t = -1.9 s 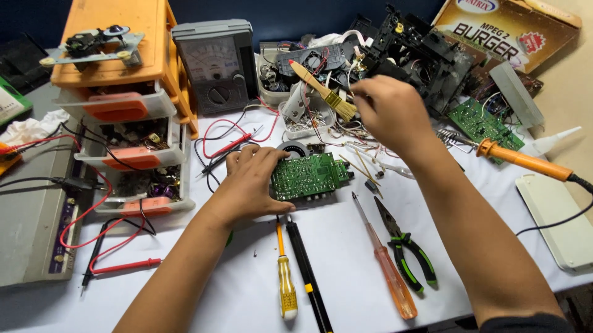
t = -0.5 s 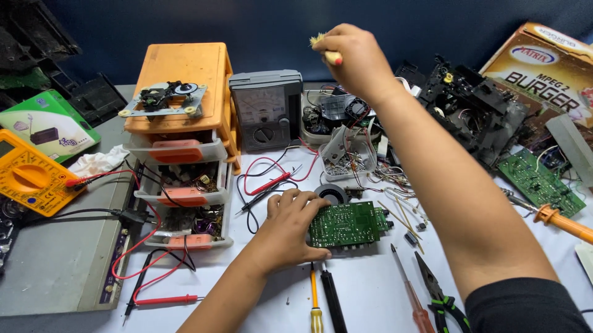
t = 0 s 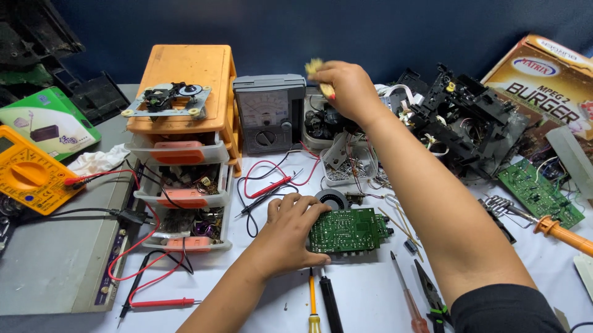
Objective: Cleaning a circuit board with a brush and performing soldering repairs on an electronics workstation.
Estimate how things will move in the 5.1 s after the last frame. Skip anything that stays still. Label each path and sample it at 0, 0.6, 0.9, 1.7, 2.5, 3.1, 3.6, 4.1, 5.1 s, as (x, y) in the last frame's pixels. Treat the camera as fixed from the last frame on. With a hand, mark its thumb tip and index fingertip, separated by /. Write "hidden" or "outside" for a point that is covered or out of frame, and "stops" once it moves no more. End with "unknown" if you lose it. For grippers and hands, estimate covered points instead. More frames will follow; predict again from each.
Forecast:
wooden-handled paintbrush: (322, 80) (314, 94) (348, 61) (396, 231) (429, 224) (371, 223) (362, 215) (371, 195) (351, 211)
left hand: (329, 265)/(330, 210) (326, 260)/(326, 209) (328, 261)/(328, 209) (329, 260)/(326, 209) (323, 264)/(321, 204) (323, 260)/(322, 210) (323, 260)/(322, 211) (322, 260)/(321, 210) (320, 258)/(317, 210)
right hand: (325, 98)/(310, 79) (309, 98)/(311, 98) (334, 65)/(333, 59) (372, 243)/(364, 231) (398, 227)/(399, 210) (354, 242)/(347, 226) (352, 230)/(346, 221) (353, 212)/(358, 200) (335, 227)/(342, 214)

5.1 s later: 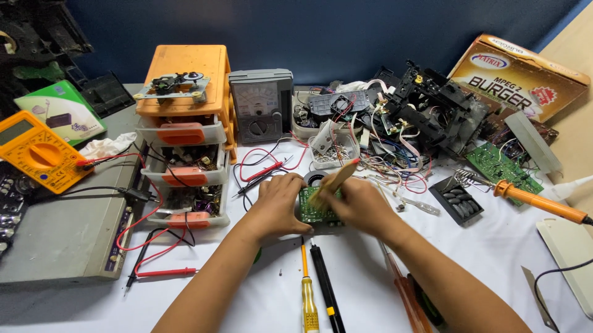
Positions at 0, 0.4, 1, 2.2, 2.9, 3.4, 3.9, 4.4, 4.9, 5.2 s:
wooden-handled paintbrush: (334, 183) (333, 172) (324, 183) (349, 168) (340, 178) (345, 173) (416, 190) (365, 186) (343, 180) (329, 184)
right hand: (320, 197)/(326, 186) (325, 183)/(319, 172) (311, 199)/(309, 187) (332, 177)/(332, 164) (320, 190)/(317, 177) (322, 186)/(321, 177) (369, 195)/(370, 182) (336, 197)/(336, 183) (324, 192)/(320, 180) (320, 196)/(318, 183)

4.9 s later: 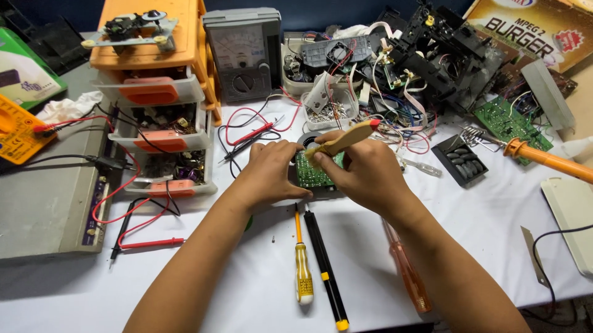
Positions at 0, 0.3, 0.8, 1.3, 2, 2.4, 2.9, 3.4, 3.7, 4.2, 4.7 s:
wooden-handled paintbrush: (342, 142) (326, 146) (338, 140) (330, 159) (350, 153) (351, 158) (355, 147) (397, 188) (369, 218) (365, 257) (364, 254)
right hand: (320, 156)/(316, 142) (316, 160)/(313, 145) (322, 152)/(322, 139) (308, 177)/(307, 160) (316, 169)/(323, 168) (325, 175)/(319, 164) (334, 163)/(332, 151) (384, 216)/(385, 183) (371, 249)/(369, 204) (372, 250)/(359, 252) (475, 195)/(477, 188)

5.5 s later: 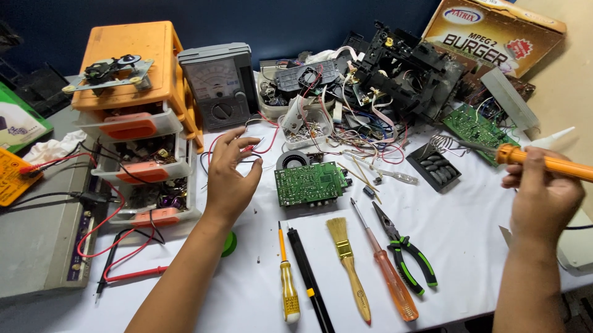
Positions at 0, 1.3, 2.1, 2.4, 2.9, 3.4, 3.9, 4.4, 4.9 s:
orange soldering iron: (537, 162) (417, 155) (530, 134) (560, 140) (512, 146) (503, 157) stops
thin wooden stick: (358, 177) (358, 177) (358, 177) (358, 177) (358, 177) (358, 177) (358, 177) (351, 170) (367, 130)
left hand: (258, 160)/(259, 143) (265, 177)/(264, 165) (263, 162)/(266, 149) (254, 151)/(255, 141) (254, 159)/(257, 143) (273, 163)/(273, 152) (287, 148)/(288, 140) (291, 159)/(293, 146) (295, 166)/(294, 149)
right hand: (535, 148)/(527, 150) (398, 151)/(399, 143) (514, 122)/(517, 125) (545, 129)/(554, 134) (492, 137)/(494, 141) (484, 168)/(504, 162) (364, 170)/(365, 168) (356, 165)/(360, 167) (355, 142)/(353, 134)

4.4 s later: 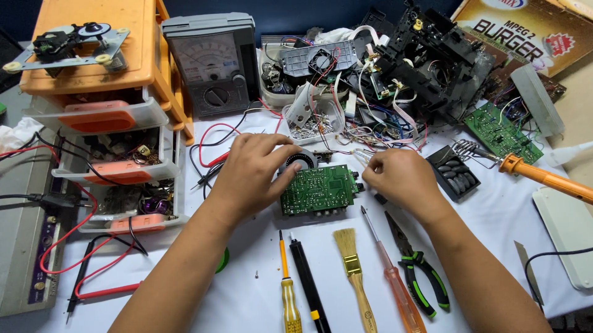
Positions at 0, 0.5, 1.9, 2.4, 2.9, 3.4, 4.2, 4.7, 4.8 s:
thin wooden stick: (361, 176) (391, 138) (339, 193) stops
left hand: (297, 165)/(300, 150) (303, 176)/(302, 154) (297, 227)/(300, 170) stops
right hand: (368, 171)/(372, 173) (376, 152)/(373, 140) (326, 200)/(322, 198) (326, 199)/(322, 198) (326, 201)/(321, 200) stops

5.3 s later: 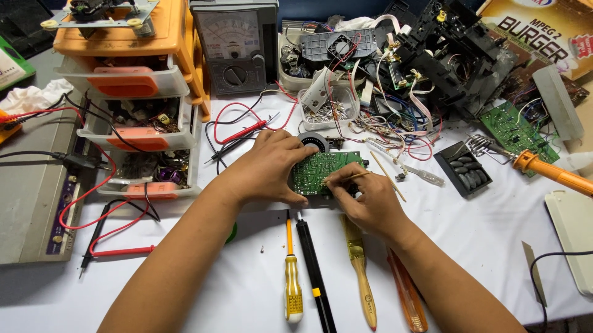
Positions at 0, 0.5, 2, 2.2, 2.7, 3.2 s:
thin wooden stick: (348, 179) (348, 178) (411, 153) (388, 169) (400, 162) (389, 163)
left hand: (306, 208)/(312, 153) (306, 209)/(312, 154) (307, 209)/(313, 153) (308, 207)/(313, 153) (310, 208)/(314, 152) (290, 123)/(299, 109)
right hand: (332, 185)/(330, 182) (333, 186)/(330, 184) (389, 162)/(392, 156) (372, 176)/(372, 170) (390, 171)/(381, 158) (428, 218)/(427, 191)

